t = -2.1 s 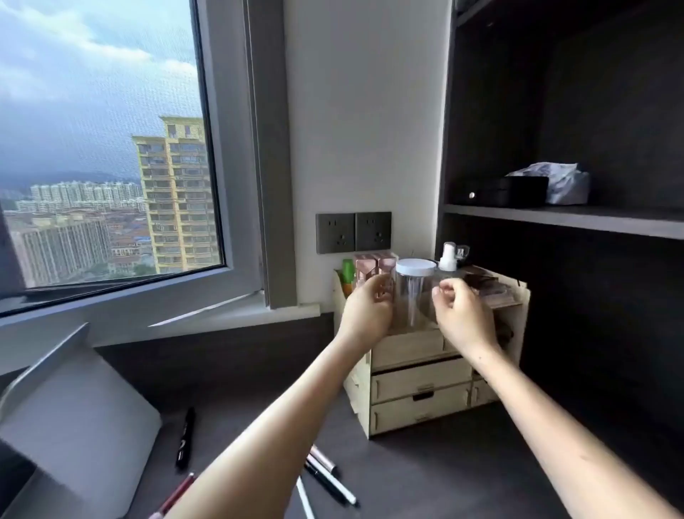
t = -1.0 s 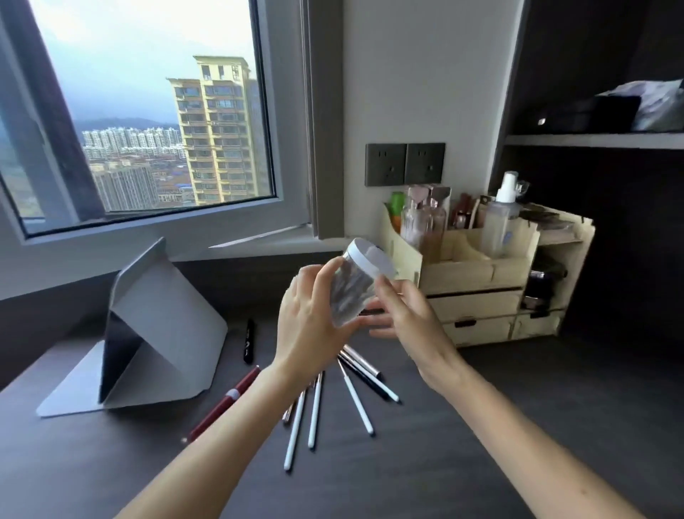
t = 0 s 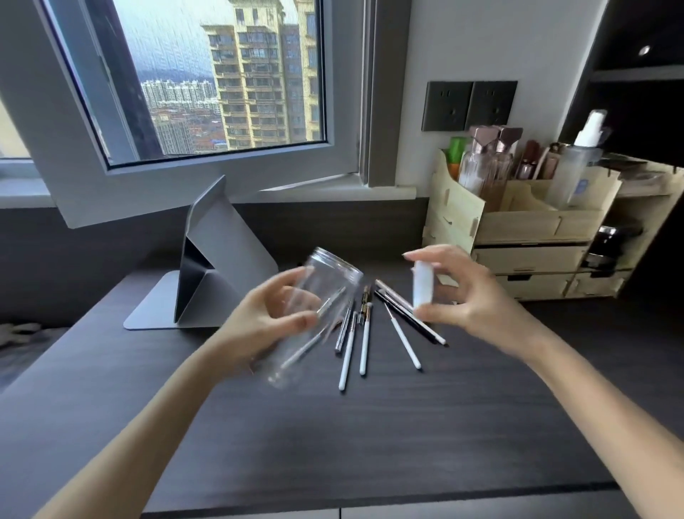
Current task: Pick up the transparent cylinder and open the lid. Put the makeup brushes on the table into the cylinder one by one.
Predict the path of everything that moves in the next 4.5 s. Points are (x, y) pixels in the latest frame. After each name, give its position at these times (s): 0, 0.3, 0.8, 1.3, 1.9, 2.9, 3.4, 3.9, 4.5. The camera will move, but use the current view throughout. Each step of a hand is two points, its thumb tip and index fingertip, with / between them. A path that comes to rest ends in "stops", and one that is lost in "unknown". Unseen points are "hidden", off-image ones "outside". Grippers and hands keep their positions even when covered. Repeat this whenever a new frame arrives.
transparent cylinder jar: (307, 319) (282, 293) (265, 276) (274, 267) (309, 296) (274, 273) (286, 280) (238, 271) (296, 291)
white round lid: (422, 288) (460, 344) (450, 349) stops
pale pink makeup pen: (394, 296) (394, 296) (394, 296) (389, 291) (311, 306) (278, 291) (284, 300) (242, 278) (293, 307)
shiny silver makeup tube: (331, 301) (331, 301) (331, 301) (331, 301) hidden (339, 233) (283, 293) (256, 287) (292, 301)
red makeup pen with silver band: (283, 331) (283, 331) (283, 331) (283, 331) (283, 331) (283, 331) (283, 331) (283, 331) (331, 271)
left hand: (324, 321)/(317, 268) (294, 297)/(265, 250) (289, 279)/(249, 241) (297, 291)/(255, 241) (313, 313)/(299, 267) (289, 292)/(251, 245) (295, 299)/(266, 253) (267, 283)/(212, 245) (293, 306)/(284, 260)
right hand: (408, 312)/(401, 262) (450, 360)/(469, 341) (415, 291)/(421, 297) (405, 296)/(416, 306) (319, 290)/(330, 294) (361, 235)/(355, 226) (331, 252)/(325, 261) (306, 322)/(296, 321) (359, 264)/(356, 255)

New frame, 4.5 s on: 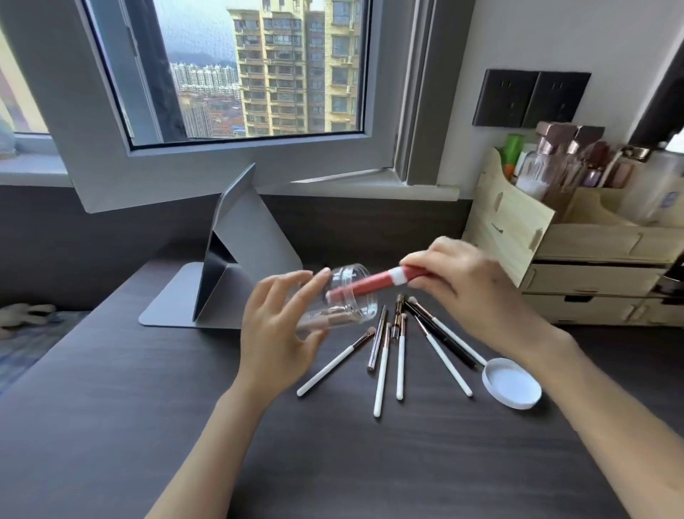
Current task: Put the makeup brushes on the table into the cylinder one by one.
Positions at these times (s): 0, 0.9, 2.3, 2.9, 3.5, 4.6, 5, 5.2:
transparent cylinder jar: (331, 301) (293, 277) (340, 303) (334, 299) (338, 305) (336, 298) (330, 299) (330, 294)
red makeup pen with silver band: (376, 282) (295, 287) (338, 316) (335, 312) (333, 324) (334, 312) (327, 316) (329, 304)
long black makeup pencil: (440, 335) (440, 335) (440, 335) (449, 302) (375, 278) hidden hidden hidden
gold makeup pen: (399, 316) (399, 316) (399, 316) (399, 316) hidden (412, 235) (336, 305) hidden
left hand: (327, 317)/(322, 266) (313, 303)/(272, 248) (349, 337)/(327, 269) (346, 335)/(321, 267) (351, 339)/(329, 272) (341, 335)/(319, 268) (344, 336)/(321, 270) (337, 330)/(312, 266)
right hand: (410, 277)/(405, 264) (320, 283)/(328, 288) (427, 274)/(411, 281) (448, 296)/(447, 309) (358, 283)/(354, 288) (425, 210)/(415, 228) (348, 278)/(349, 277) (385, 254)/(368, 263)

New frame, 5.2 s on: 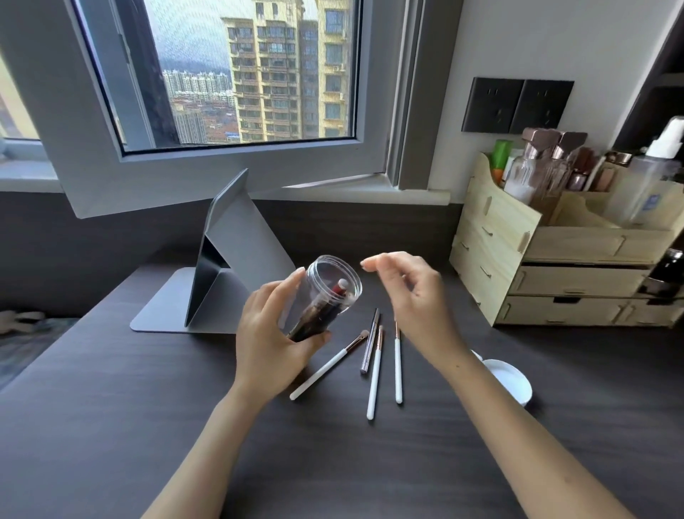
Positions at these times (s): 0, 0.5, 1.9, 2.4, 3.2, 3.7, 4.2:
transparent cylinder jar: (322, 297) (296, 284) (326, 299) (333, 305) (329, 307) (323, 303) (329, 307)
red makeup pen with silver band: (321, 307) (303, 289) (325, 309) (332, 315) (327, 316) (323, 313) hidden
white makeup brush: (435, 361) (435, 361) (435, 361) (439, 270) (332, 307) hidden hidden
white makeup brush: (447, 334) (447, 334) (447, 334) (447, 334) (447, 334) (438, 276) (369, 292)
left hand: (329, 334)/(304, 270) (316, 319)/(278, 259) (333, 334)/(306, 270) (339, 341)/(316, 275) (335, 342)/(315, 278) (329, 340)/(310, 275) (337, 344)/(317, 278)
right hand: (376, 257)/(359, 266) (371, 304)/(385, 296) (410, 326)/(414, 315) (466, 241)/(474, 220) (409, 269)/(395, 273) (435, 279)/(438, 284) (363, 269)/(363, 278)

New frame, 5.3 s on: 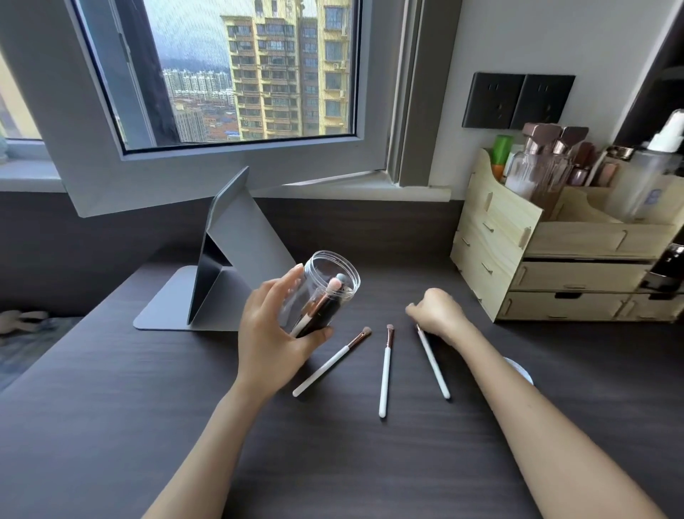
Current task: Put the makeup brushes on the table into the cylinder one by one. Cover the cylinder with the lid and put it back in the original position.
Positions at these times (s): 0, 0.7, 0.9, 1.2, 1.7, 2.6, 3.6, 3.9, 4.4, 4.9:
transparent cylinder jar: (320, 293) (330, 300) (328, 299) (319, 294) (319, 294) (313, 289) (331, 310) (333, 302) (345, 308) (371, 336)
white round lid: (518, 372) (518, 372) (518, 372) (518, 372) (518, 372) (518, 372) (518, 372) (518, 372) (479, 348) hidden
white makeup brush: (315, 307) (326, 317) (324, 314) (315, 306) (316, 309) (310, 302) (332, 324) (330, 316) (340, 320) hidden
white makeup brush: (432, 358) (332, 301) (329, 301) hidden hidden hidden hidden hidden hidden hidden
white makeup brush: (386, 371) (386, 371) (386, 371) (386, 371) (421, 253) (311, 292) hidden hidden hidden hidden
white makeup brush: (332, 362) (332, 362) (332, 362) (332, 362) (332, 362) (328, 364) (333, 304) (333, 302) hidden hidden
left hand: (331, 330)/(302, 265) (344, 336)/(317, 270) (342, 337)/(315, 270) (331, 329)/(302, 266) (330, 329)/(303, 266) (326, 323)/(295, 262) (347, 346)/(325, 276) (345, 340)/(318, 272) (355, 345)/(331, 277) (396, 354)/(372, 276)
right hand: (413, 305)/(423, 320) (358, 269)/(360, 271) (381, 259)/(368, 266) (374, 326)/(394, 306) (463, 223)/(465, 217) (344, 347)/(342, 340) (351, 284)/(348, 279) (431, 293)/(425, 285) (441, 335)/(443, 306) (424, 262)/(425, 256)

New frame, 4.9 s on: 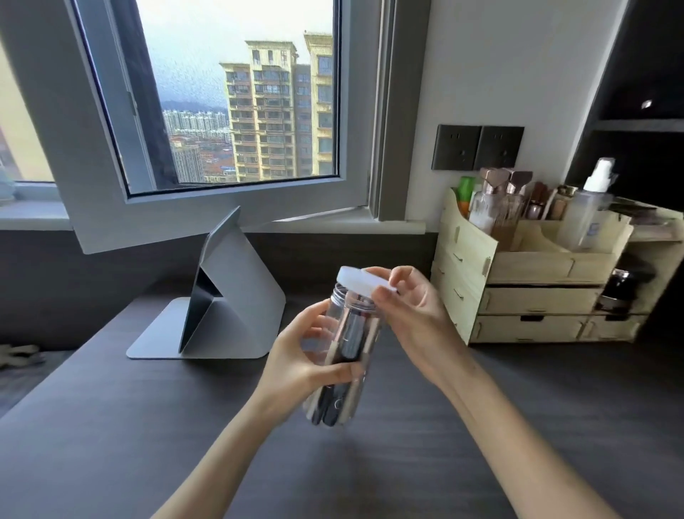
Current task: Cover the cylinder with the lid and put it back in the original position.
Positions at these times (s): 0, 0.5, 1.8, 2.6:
transparent cylinder jar: (344, 355) (357, 370) (409, 302) (548, 204)
white round lid: (367, 284) (364, 284) (427, 232) (572, 156)
left hand: (364, 371)/(345, 302) (367, 368)/(371, 314) (433, 314)/(399, 253) (516, 205)/(530, 154)
right hand: (381, 289)/(388, 284) (391, 285)/(377, 281) (465, 261)/(451, 234) (524, 230)/(564, 192)

